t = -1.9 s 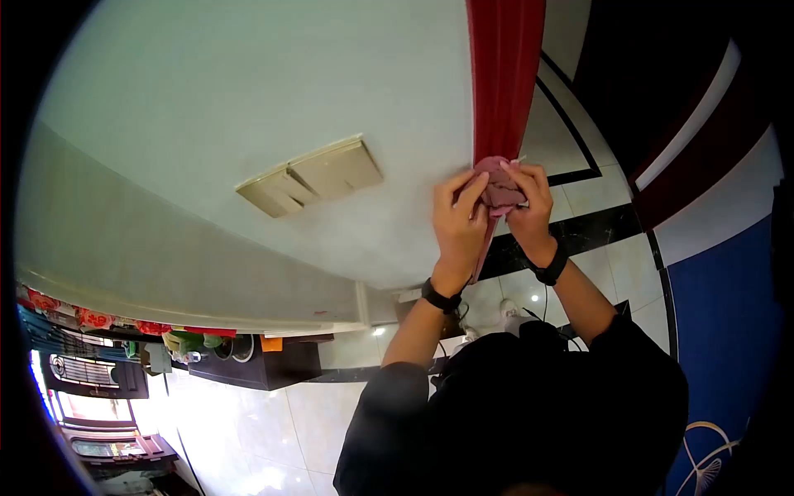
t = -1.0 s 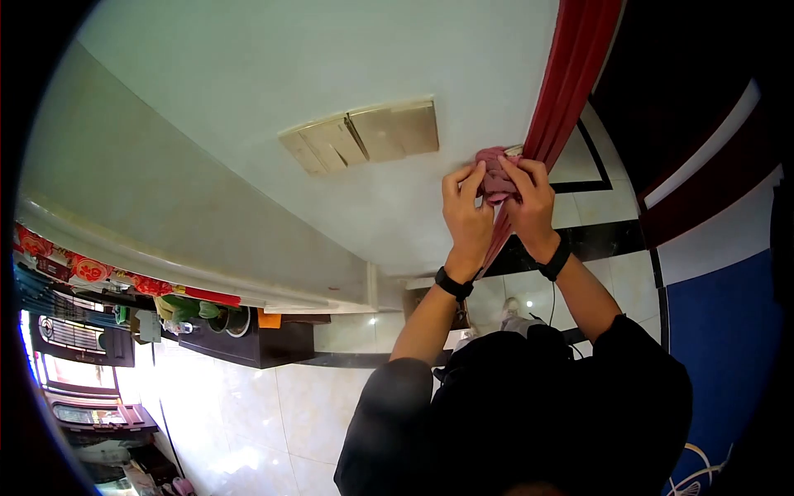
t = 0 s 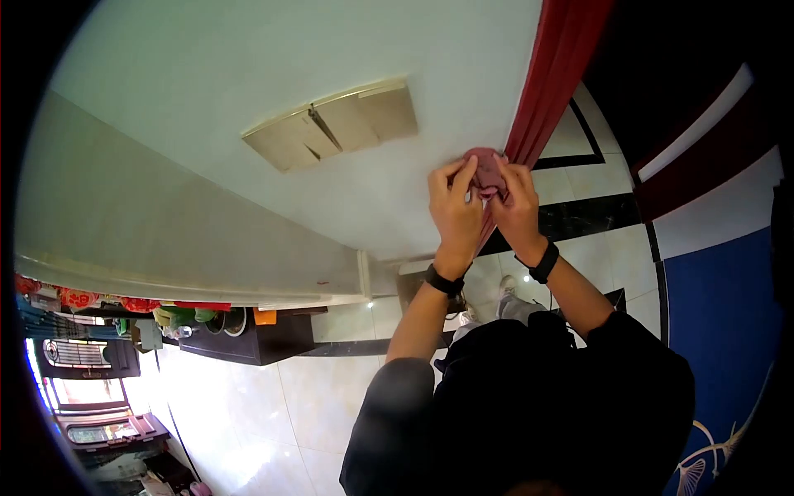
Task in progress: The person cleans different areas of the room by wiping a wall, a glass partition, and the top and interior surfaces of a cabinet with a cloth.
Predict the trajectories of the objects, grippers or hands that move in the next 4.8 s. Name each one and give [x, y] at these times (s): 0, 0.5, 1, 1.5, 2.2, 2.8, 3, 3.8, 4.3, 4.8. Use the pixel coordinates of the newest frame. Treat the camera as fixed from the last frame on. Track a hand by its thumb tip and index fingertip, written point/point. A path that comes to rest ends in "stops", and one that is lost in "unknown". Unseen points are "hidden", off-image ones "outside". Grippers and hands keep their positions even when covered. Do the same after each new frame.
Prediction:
pink cleaning cloth: [485, 170] [496, 167] [504, 165] [504, 179] [516, 185] [509, 184] [498, 206] [403, 204] [331, 196] [430, 205]
left hand: [473, 185]/[474, 157] [485, 182]/[484, 150] [496, 184]/[491, 150] [499, 192]/[494, 164] [501, 194]/[508, 173] [492, 194]/[497, 171] [488, 218]/[488, 195] [394, 223]/[390, 197] [330, 213]/[315, 189] [416, 216]/[418, 197]
right hand: [495, 187]/[497, 154] [509, 182]/[509, 148] [519, 177]/[518, 150] [519, 193]/[516, 166] [521, 192]/[522, 174] [504, 192]/[512, 171] [499, 214]/[501, 193] [413, 218]/[407, 197] [349, 207]/[334, 187] [435, 216]/[436, 199]

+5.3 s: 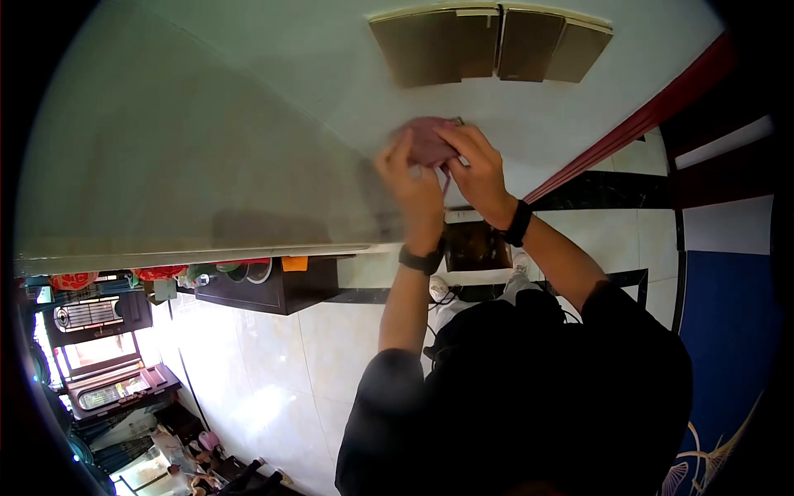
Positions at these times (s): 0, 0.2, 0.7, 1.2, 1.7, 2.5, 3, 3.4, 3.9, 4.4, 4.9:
pink cleaning cloth: [429, 141] [416, 139] [414, 185] [376, 210] [302, 141] [318, 219] [336, 148] [327, 218] [308, 108] [342, 201] [241, 149]
left hand: [420, 162]/[410, 130] [406, 159]/[397, 129] [417, 209]/[403, 188] [382, 229]/[367, 215] [328, 170]/[298, 148] [341, 246]/[309, 239] [353, 176]/[331, 148] [344, 247]/[317, 235] [329, 141]/[297, 104] [358, 228]/[336, 204] [276, 187]/[224, 157]
right hand: [450, 154]/[441, 127] [437, 153]/[425, 125] [425, 198]/[414, 175] [383, 216]/[367, 198] [321, 156]/[297, 131] [329, 217]/[302, 199] [350, 147]/[330, 152] [338, 227]/[316, 203] [302, 136]/[297, 105] [348, 221]/[329, 194] [268, 157]/[232, 131]

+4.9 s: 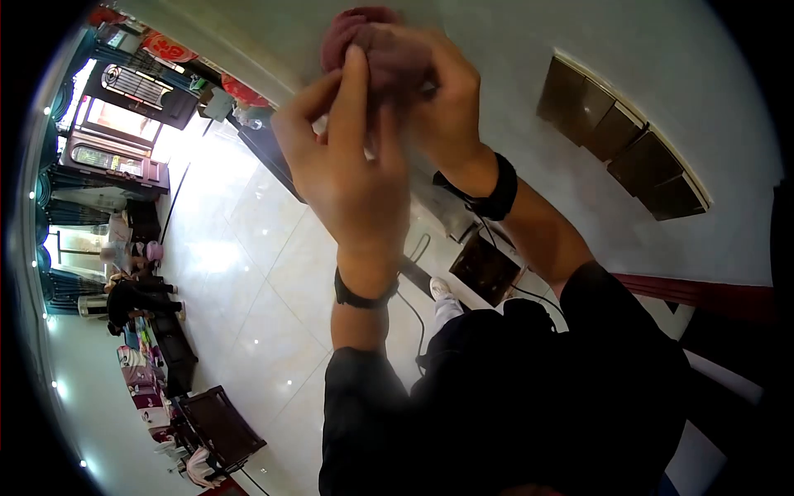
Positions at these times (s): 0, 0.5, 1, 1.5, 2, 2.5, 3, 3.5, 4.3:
pink cleaning cloth: [375, 53] [439, 169] [444, 215] [469, 168] [461, 142] [450, 187] [545, 179] [554, 222] [670, 284]
left hand: [378, 100]/[359, 50] [440, 194]/[438, 174] [445, 227]/[442, 214] [469, 186]/[463, 168] [459, 168]/[455, 148] [451, 211]/[446, 191] [527, 187]/[531, 166] [538, 222]/[549, 213] [652, 278]/[667, 270]
right hand: [388, 74]/[377, 36] [430, 182]/[440, 163] [447, 216]/[449, 203] [468, 174]/[468, 164] [468, 161]/[463, 128] [452, 193]/[457, 178] [545, 191]/[564, 180] [551, 231]/[563, 226] [659, 289]/[680, 289]

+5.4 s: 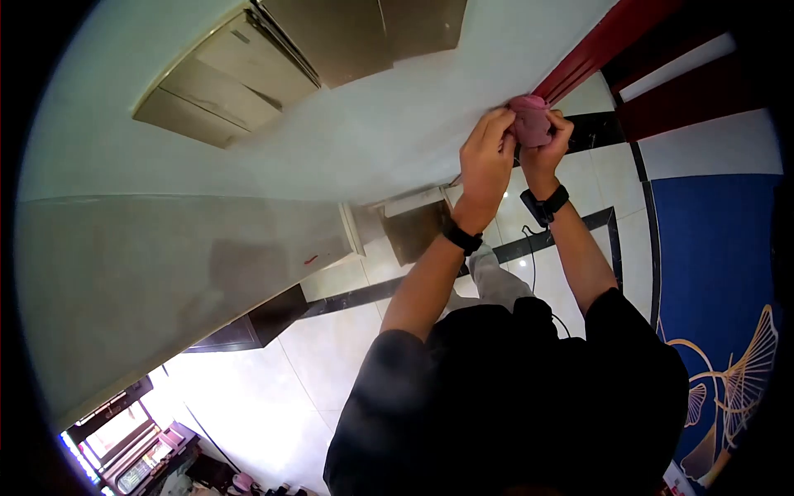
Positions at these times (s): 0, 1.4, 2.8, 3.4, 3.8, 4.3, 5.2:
pink cleaning cloth: [528, 120] [396, 162] [410, 254] [256, 327] [266, 318] [216, 343] [236, 327]
left hand: [509, 133]/[510, 116] [384, 178]/[369, 164] [408, 280]/[385, 271] [258, 331]/[231, 329] [257, 328]/[236, 322] [210, 350]/[177, 360] [244, 331]/[218, 327]
right hand: [521, 119]/[544, 111] [407, 167]/[410, 150] [429, 260]/[412, 240] [267, 332]/[240, 319] [274, 306]/[262, 303] [225, 322]/[214, 319] [250, 329]/[232, 326]

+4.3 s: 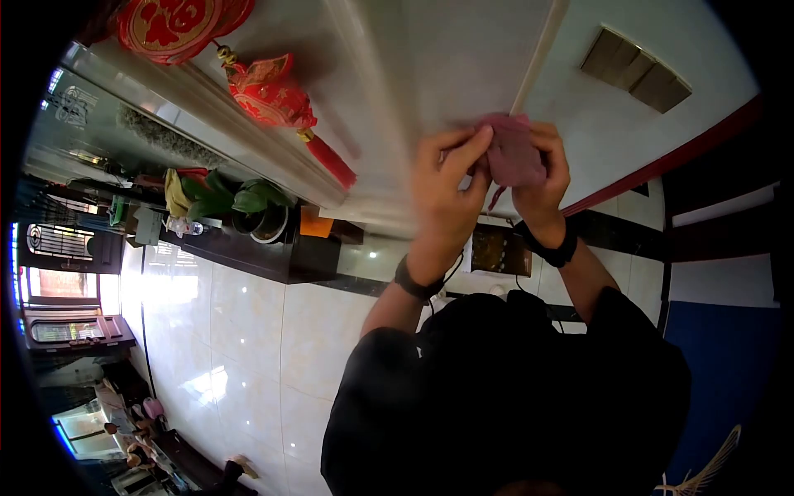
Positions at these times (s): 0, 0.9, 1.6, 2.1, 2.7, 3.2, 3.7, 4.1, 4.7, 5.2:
pink cleaning cloth: [511, 151] [404, 196] [396, 208] [353, 204] [402, 212] [355, 191] [383, 205] [343, 191] [381, 187] [359, 193]
left hand: [479, 159]/[488, 127] [395, 210]/[382, 186] [390, 215]/[386, 211] [352, 210]/[347, 211] [398, 215]/[395, 215] [352, 194]/[351, 192] [380, 204]/[379, 201] [337, 196]/[338, 194] [375, 187]/[371, 178] [352, 191]/[353, 188]
right hand: [506, 150]/[521, 136] [416, 206]/[414, 188] [398, 227]/[403, 203] [353, 218]/[352, 205] [401, 223]/[406, 208] [358, 199]/[363, 189] [376, 208]/[383, 202] [341, 198]/[344, 193] [387, 196]/[391, 187] [358, 197]/[361, 192]

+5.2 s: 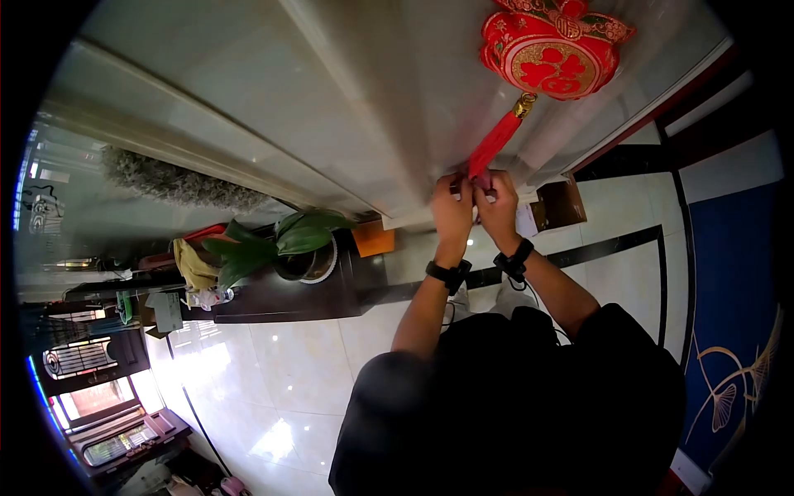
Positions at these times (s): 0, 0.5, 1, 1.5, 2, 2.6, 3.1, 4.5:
pink cleaning cloth: [476, 180] [472, 145] [535, 142] [462, 155] [462, 147] [428, 211] [369, 177] [287, 168]
left hand: [466, 179]/[460, 178] [456, 154]/[445, 148] [520, 145]/[510, 135] [447, 166]/[435, 161] [449, 161]/[440, 160] [424, 222]/[417, 219] [370, 191]/[356, 185] [284, 182]/[275, 178]
right hand: [478, 184]/[481, 177] [471, 160]/[478, 148] [533, 152]/[542, 143] [460, 167]/[465, 157] [462, 159]/[467, 149] [437, 221]/[435, 210] [383, 197]/[381, 180] [289, 192]/[291, 173]

